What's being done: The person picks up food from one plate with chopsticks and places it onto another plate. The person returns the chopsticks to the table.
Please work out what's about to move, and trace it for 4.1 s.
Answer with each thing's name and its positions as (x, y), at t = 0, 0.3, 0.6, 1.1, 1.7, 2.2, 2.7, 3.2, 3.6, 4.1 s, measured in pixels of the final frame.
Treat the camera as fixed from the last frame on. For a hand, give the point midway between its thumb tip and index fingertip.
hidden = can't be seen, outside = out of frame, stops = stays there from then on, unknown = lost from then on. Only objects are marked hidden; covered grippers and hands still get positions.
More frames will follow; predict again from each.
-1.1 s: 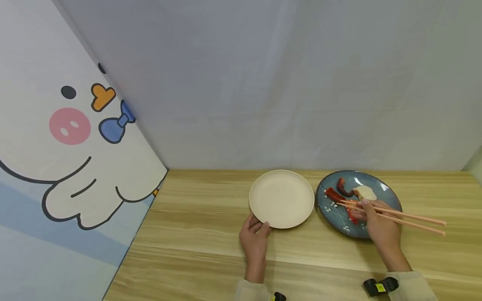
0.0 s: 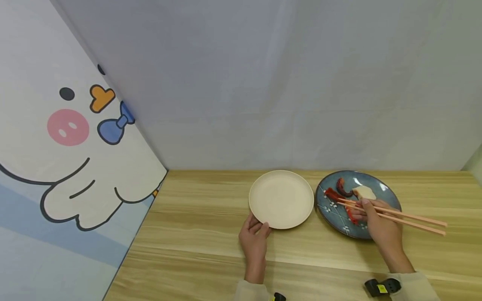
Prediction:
pair of peach chopsticks: (392, 216) (395, 215) (394, 215) (391, 216) (385, 220) (377, 221) (371, 226) (366, 234) (359, 240) (354, 245)
right hand: (350, 195) (351, 195) (349, 194) (344, 195) (339, 198) (333, 202) (327, 208) (321, 215) (316, 221) (314, 224)

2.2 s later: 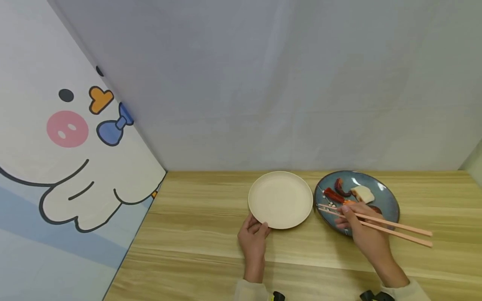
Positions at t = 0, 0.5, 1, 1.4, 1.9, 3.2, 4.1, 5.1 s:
pair of peach chopsticks: (375, 223) (369, 228) (364, 235) (357, 241) (353, 247) (337, 266) (327, 269) (324, 269)
right hand: (331, 203) (326, 209) (320, 216) (315, 222) (312, 226) (312, 243) (307, 250) (311, 255)

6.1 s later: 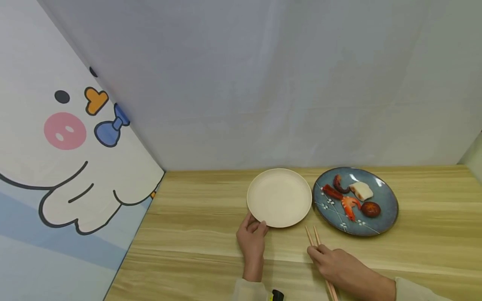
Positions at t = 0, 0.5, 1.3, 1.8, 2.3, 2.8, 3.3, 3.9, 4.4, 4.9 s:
right hand: (313, 256) (316, 258) (315, 256) (313, 256) (310, 252) (312, 256) (309, 264) (318, 252) (327, 247) (330, 245)

